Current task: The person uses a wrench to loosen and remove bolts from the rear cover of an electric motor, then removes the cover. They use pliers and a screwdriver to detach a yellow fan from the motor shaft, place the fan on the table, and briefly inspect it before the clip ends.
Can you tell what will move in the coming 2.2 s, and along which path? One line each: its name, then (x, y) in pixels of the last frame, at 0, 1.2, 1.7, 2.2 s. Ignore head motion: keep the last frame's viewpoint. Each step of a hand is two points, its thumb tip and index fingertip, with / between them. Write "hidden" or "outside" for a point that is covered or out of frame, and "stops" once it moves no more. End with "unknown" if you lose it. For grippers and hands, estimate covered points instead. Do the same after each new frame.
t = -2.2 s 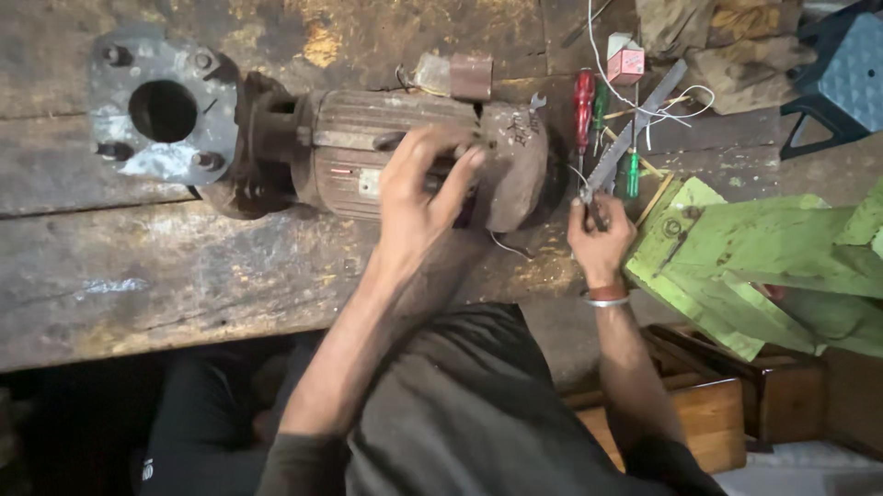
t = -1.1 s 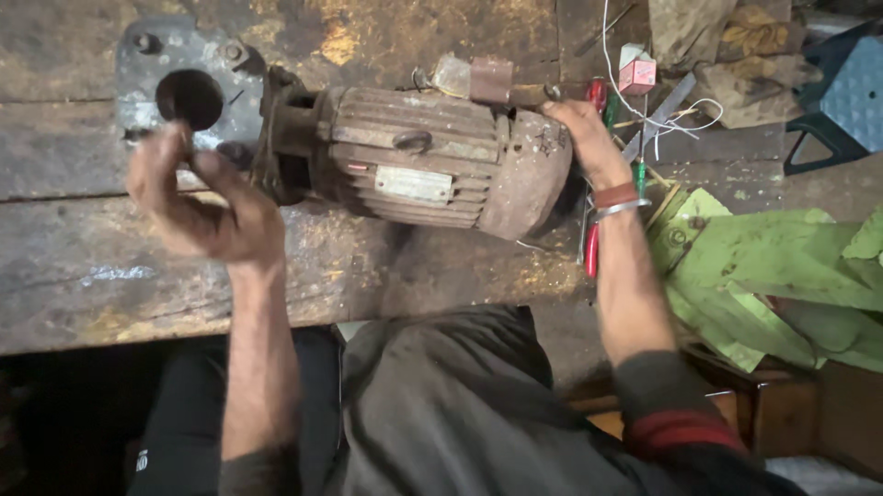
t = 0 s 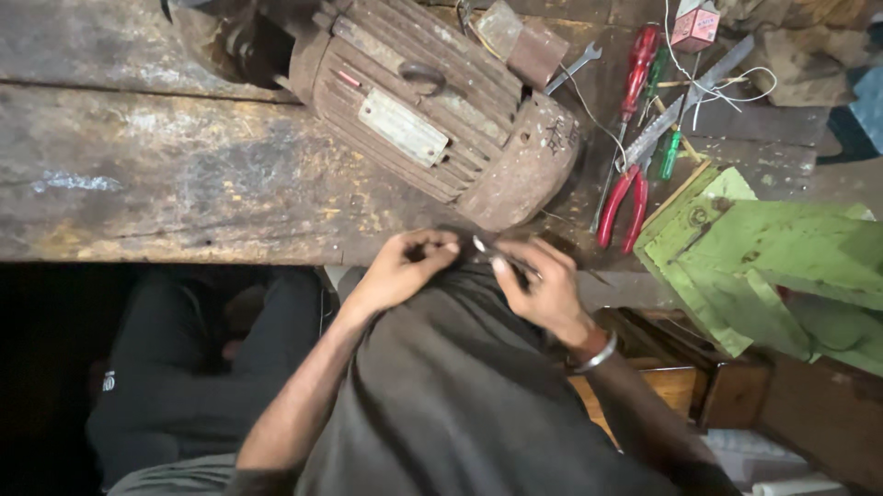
small steel wrench: (502, 258) (486, 233) stops
left hand: (449, 251)/(452, 246) (459, 230)/(465, 238) (428, 191)/(450, 233) (467, 196)/(453, 229)
right hand: (501, 262)/(504, 250) (509, 242)/(502, 257) (499, 240)/(488, 250) (487, 239)/(470, 245)

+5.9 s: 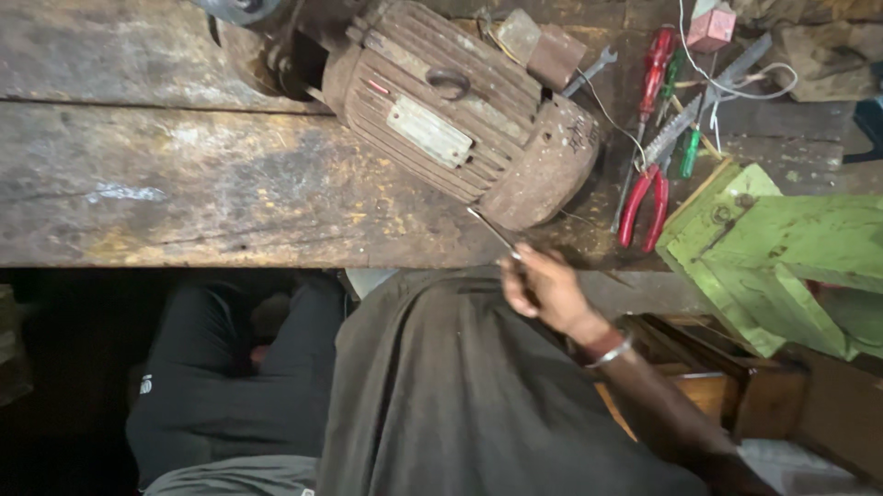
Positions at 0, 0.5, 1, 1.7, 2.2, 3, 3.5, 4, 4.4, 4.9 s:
small steel wrench: (495, 234) (442, 196) (437, 194) (487, 238) (507, 242) (507, 225) (473, 226) (453, 208) (454, 235) (483, 236)
right hand: (524, 245)/(505, 264) (397, 171)/(385, 169) (436, 193)/(428, 189) (471, 245)/(484, 246) (501, 243)/(503, 231) (531, 239)/(525, 239) (471, 232)/(460, 207) (413, 227)/(413, 223) (422, 283)/(432, 269) (484, 271)/(485, 256)

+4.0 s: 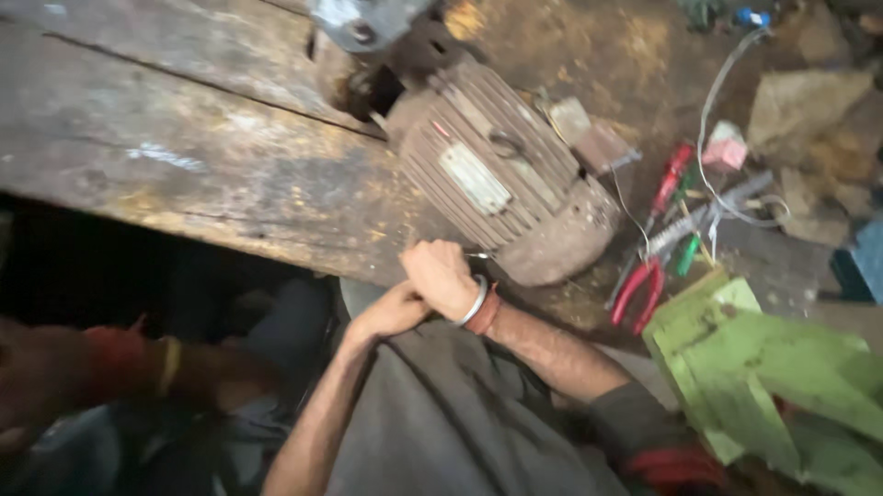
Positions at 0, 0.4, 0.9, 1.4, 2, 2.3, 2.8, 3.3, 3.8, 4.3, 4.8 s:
small steel wrench: (466, 255) (466, 281) (490, 288) (512, 289) (463, 245) (455, 240) (452, 255) (489, 293) (513, 289) (510, 287) (540, 288)
left hand: (445, 302)/(453, 291) (414, 265)/(411, 260) (486, 273)/(486, 266) (486, 266)/(486, 266) (378, 253)/(389, 259) (413, 245)/(408, 236) (453, 278)/(474, 260) (490, 283)/(484, 285) (488, 275)/(489, 274) (487, 275)/(490, 273) (438, 319)/(433, 318)
right hand: (423, 263)/(423, 259) (423, 318)/(434, 307) (482, 320)/(485, 306) (514, 306)/(520, 298) (415, 249)/(418, 230) (430, 300)/(431, 277) (495, 286)/(488, 275) (484, 315)/(481, 300) (523, 307)/(529, 297) (517, 305)/(524, 298) (416, 260)/(420, 257)

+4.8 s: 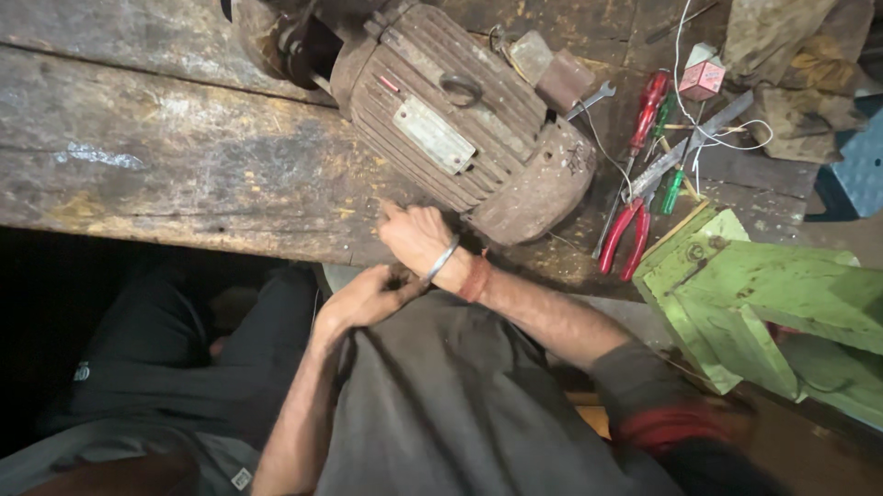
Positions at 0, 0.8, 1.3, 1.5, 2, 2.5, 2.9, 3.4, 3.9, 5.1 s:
round perforated metal fan cover: (541, 185) (541, 185) (541, 185) (541, 185) (544, 180) (544, 183) (550, 181) (552, 179) (558, 172) (556, 169)
small steel wrench: (519, 242) (563, 238) (547, 236) (546, 237) (546, 237) (546, 237) (546, 237) (546, 237) hidden hidden
left hand: (421, 288)/(416, 288) (452, 220)/(455, 233) (455, 211)/(471, 227) (461, 211)/(472, 226) (459, 213)/(469, 228) (452, 222)/(450, 235) (451, 217)/(463, 237) (450, 218)/(439, 232) (448, 223)/(436, 241) (454, 226)/(454, 243)
right hand: (390, 231)/(393, 227) (574, 229)/(583, 215) (560, 212)/(576, 192) (583, 190)/(594, 173) (604, 118)/(565, 108) (612, 121)/(574, 115) (621, 135)/(563, 110) (627, 146)/(561, 117) stops

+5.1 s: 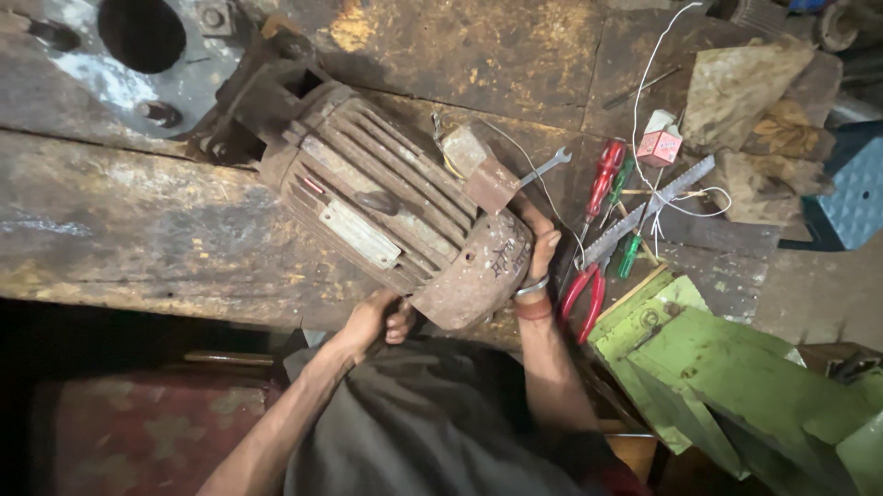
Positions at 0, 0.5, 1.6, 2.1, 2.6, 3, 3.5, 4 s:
round perforated metal fan cover: (477, 273) (475, 272) (478, 271) (523, 292) (563, 334) (531, 379) (536, 345) (580, 302)
left hand: (401, 292)/(400, 311) (398, 294)/(400, 313) (398, 291)/(405, 312) (370, 321)/(394, 326) (421, 344)/(397, 363) (433, 382)/(416, 385) (431, 361)/(424, 369) (473, 328)/(454, 341)
right hand: (563, 238)/(505, 192) (559, 236)/(503, 191) (563, 234)/(505, 195) (613, 263)/(540, 230) (674, 294)/(590, 243) (663, 357)/(579, 287) (647, 410)/(575, 317) (673, 417)/(619, 306)

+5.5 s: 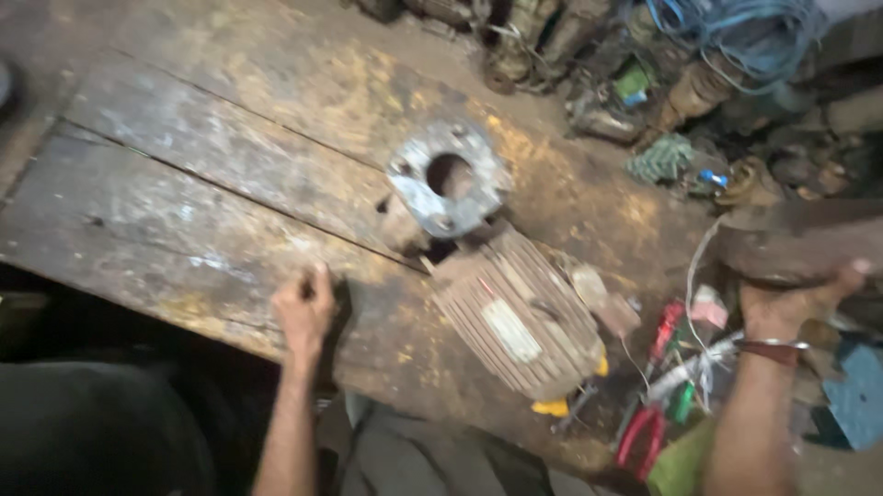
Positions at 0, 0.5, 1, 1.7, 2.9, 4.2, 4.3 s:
round perforated metal fan cover: (800, 245) hidden hidden (639, 407) (315, 341) (350, 329) (350, 329)
yellow plastic fan: (577, 390) (577, 390) (577, 390) hidden (567, 394) (551, 384) (552, 383)
left hand: (324, 263)/(319, 280) (319, 266)/(320, 282) (321, 274)/(314, 292) (420, 371)/(420, 393) (292, 398)/(295, 396) (287, 382)/(268, 380) (355, 405)/(330, 394)
right hand: (847, 270)/(810, 217) (577, 45)/(592, 32) unknown

